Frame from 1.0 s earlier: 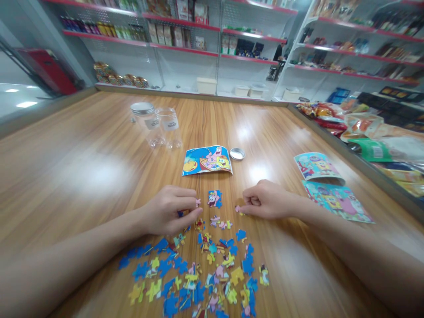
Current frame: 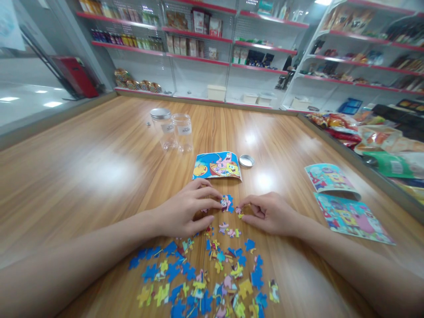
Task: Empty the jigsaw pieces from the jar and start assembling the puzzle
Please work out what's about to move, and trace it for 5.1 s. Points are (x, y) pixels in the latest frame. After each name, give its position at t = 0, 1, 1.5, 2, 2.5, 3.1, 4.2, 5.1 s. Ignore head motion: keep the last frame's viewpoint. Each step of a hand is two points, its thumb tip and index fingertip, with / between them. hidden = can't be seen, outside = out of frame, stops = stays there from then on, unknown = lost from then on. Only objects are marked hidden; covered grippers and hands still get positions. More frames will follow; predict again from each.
pink and yellow puzzle piece: (239, 212) (231, 215) (229, 215) (228, 217) (229, 218) (228, 218) (227, 215) (227, 215)
left hand: (212, 217)/(225, 210) (212, 221)/(228, 209) (213, 221)/(229, 209) (213, 220)/(229, 210) (215, 222)/(230, 211) (215, 221)/(229, 209) (213, 214)/(229, 206) (192, 192)/(203, 199)
right hand: (244, 218)/(239, 210) (241, 223)/(233, 214) (243, 226)/(232, 216) (244, 229)/(231, 219) (244, 228)/(232, 219) (243, 226)/(230, 217) (245, 215)/(233, 211) (248, 212)/(240, 211)

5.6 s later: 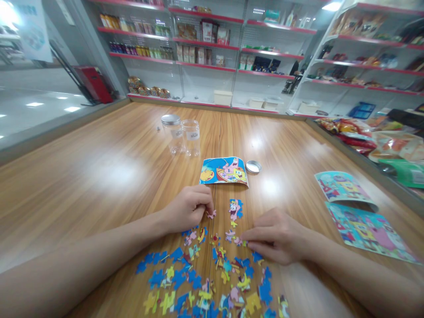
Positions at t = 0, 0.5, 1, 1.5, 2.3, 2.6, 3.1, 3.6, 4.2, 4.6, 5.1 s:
lilac-pink puzzle piece: (230, 236) (230, 236) (230, 236) (230, 236) (233, 237) (231, 246) stops
left hand: (201, 205)/(211, 218) (204, 210)/(211, 224) (204, 210)/(211, 224) (206, 209)/(212, 223) (217, 237)/(236, 236) (218, 249)/(233, 244) (211, 200)/(212, 206) (211, 204)/(214, 208) (213, 208)/(217, 211) stops
right hand: (252, 245)/(241, 242) (251, 244)/(242, 240) (252, 240)/(244, 238) (251, 238)/(242, 228) (250, 237)/(243, 231) (250, 236)/(243, 232) (252, 225)/(248, 226) (252, 226)/(249, 225) (252, 227)/(247, 226) (252, 233)/(246, 233) (234, 271)/(231, 268)

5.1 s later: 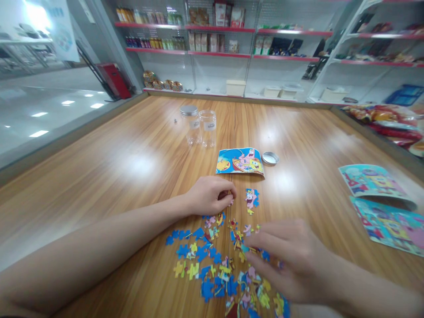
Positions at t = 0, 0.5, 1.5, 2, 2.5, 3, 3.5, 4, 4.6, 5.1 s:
right hand: (253, 251)/(250, 249) (228, 283)/(224, 269) (227, 284)/(228, 271) (231, 261)/(234, 261) (249, 249)/(235, 248) (267, 235)/(257, 240) (262, 252)/(266, 248) (257, 251)/(266, 247) (253, 245)/(269, 243) (255, 231)/(260, 237)

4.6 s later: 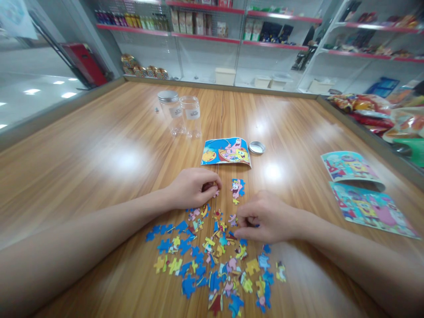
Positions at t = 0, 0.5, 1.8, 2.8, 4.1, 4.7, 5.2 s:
left hand: (216, 190)/(220, 190) (216, 189)/(220, 190) (216, 189)/(220, 190) (216, 189)/(220, 189) (218, 187)/(221, 190) (215, 199)/(221, 202) (212, 215)/(225, 220)
right hand: (237, 234)/(252, 231) (238, 221)/(244, 225) (239, 226)/(234, 226) (253, 216)/(262, 222) (242, 222)/(235, 223) (241, 221)/(234, 222) (241, 224)/(232, 224)

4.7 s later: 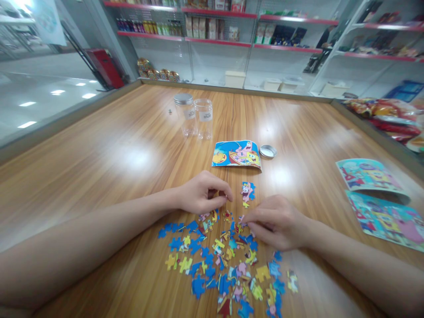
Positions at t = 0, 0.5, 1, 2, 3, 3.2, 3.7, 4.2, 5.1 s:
left hand: (226, 201)/(231, 204) (222, 216)/(235, 223) (221, 217)/(231, 222) stops
right hand: (252, 225)/(244, 226) (251, 228)/(241, 228) (252, 237)/(239, 237) (255, 252)/(237, 254) (267, 231)/(263, 248) (263, 233)/(258, 249) (255, 257)/(252, 255) (256, 267)/(250, 255) (256, 268)/(251, 256)

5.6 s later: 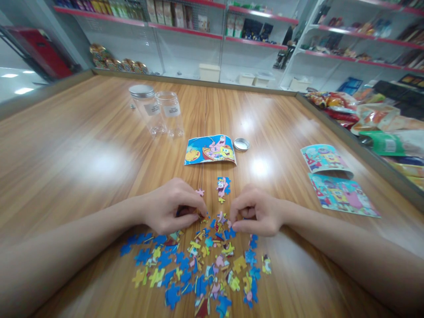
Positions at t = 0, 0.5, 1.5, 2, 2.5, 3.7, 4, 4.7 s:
yellow and white puzzle piece: (266, 264) (266, 267) (245, 206) (239, 204) (241, 204) (242, 220) stops
left hand: (197, 217)/(207, 220) (196, 217)/(206, 220) (204, 215)/(220, 204) (204, 214)/(220, 204) (204, 213)/(221, 204) (205, 213)/(223, 206) (205, 213)/(222, 205) (205, 198)/(216, 196)
right hand: (235, 236)/(238, 231) (266, 270)/(266, 245) (248, 203)/(264, 206) (243, 206)/(263, 203) (245, 204)/(264, 204) (247, 219)/(267, 214) stops

